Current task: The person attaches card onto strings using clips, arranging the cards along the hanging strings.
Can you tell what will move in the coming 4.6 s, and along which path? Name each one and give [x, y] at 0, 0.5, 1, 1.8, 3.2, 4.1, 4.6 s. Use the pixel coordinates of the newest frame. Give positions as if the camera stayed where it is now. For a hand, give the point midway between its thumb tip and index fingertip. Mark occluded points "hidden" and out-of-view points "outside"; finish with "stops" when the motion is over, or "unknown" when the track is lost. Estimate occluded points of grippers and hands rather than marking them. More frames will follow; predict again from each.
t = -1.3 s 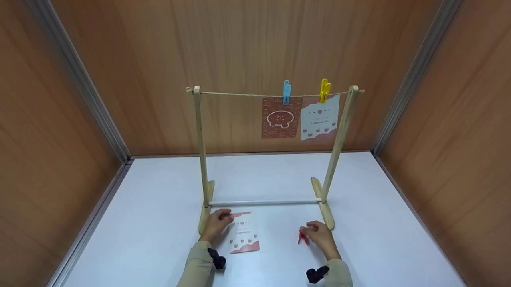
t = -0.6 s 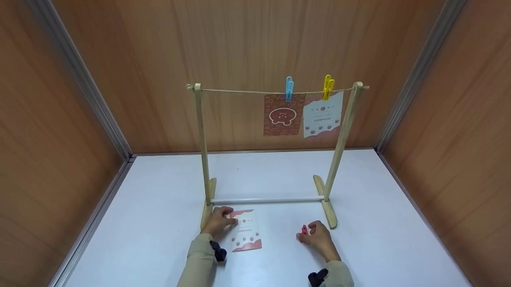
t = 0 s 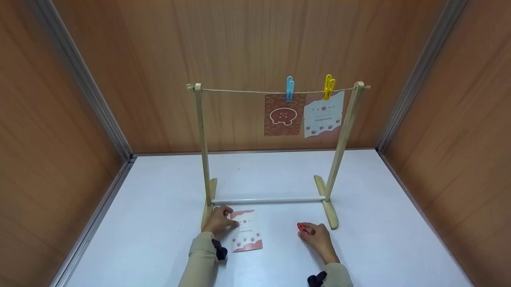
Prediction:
white and pink card: [247, 230] [247, 231] [247, 232] [247, 233] [244, 225] [237, 209] [232, 189]
red clothespin: [302, 228] [301, 228] [302, 231] [302, 230] [302, 219] [295, 209] [289, 197]
left hand: [232, 219] [230, 220] [231, 221] [230, 223] [229, 210] [221, 195] [216, 179]
right hand: [297, 229] [297, 230] [300, 235] [301, 234] [303, 217] [295, 202] [289, 191]

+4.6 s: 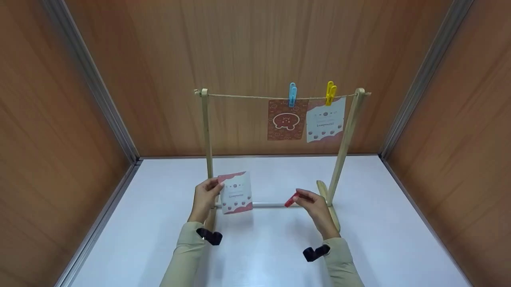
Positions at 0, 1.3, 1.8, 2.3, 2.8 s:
white and pink card: [236, 192] [236, 154] [240, 143] [240, 133] [242, 127]
red clothespin: [291, 201] [274, 155] [270, 133] [265, 112] [260, 102]
left hand: [219, 182] [216, 143] [220, 132] [220, 118] [222, 111]
right hand: [291, 195] [275, 147] [272, 127] [268, 106] [263, 94]

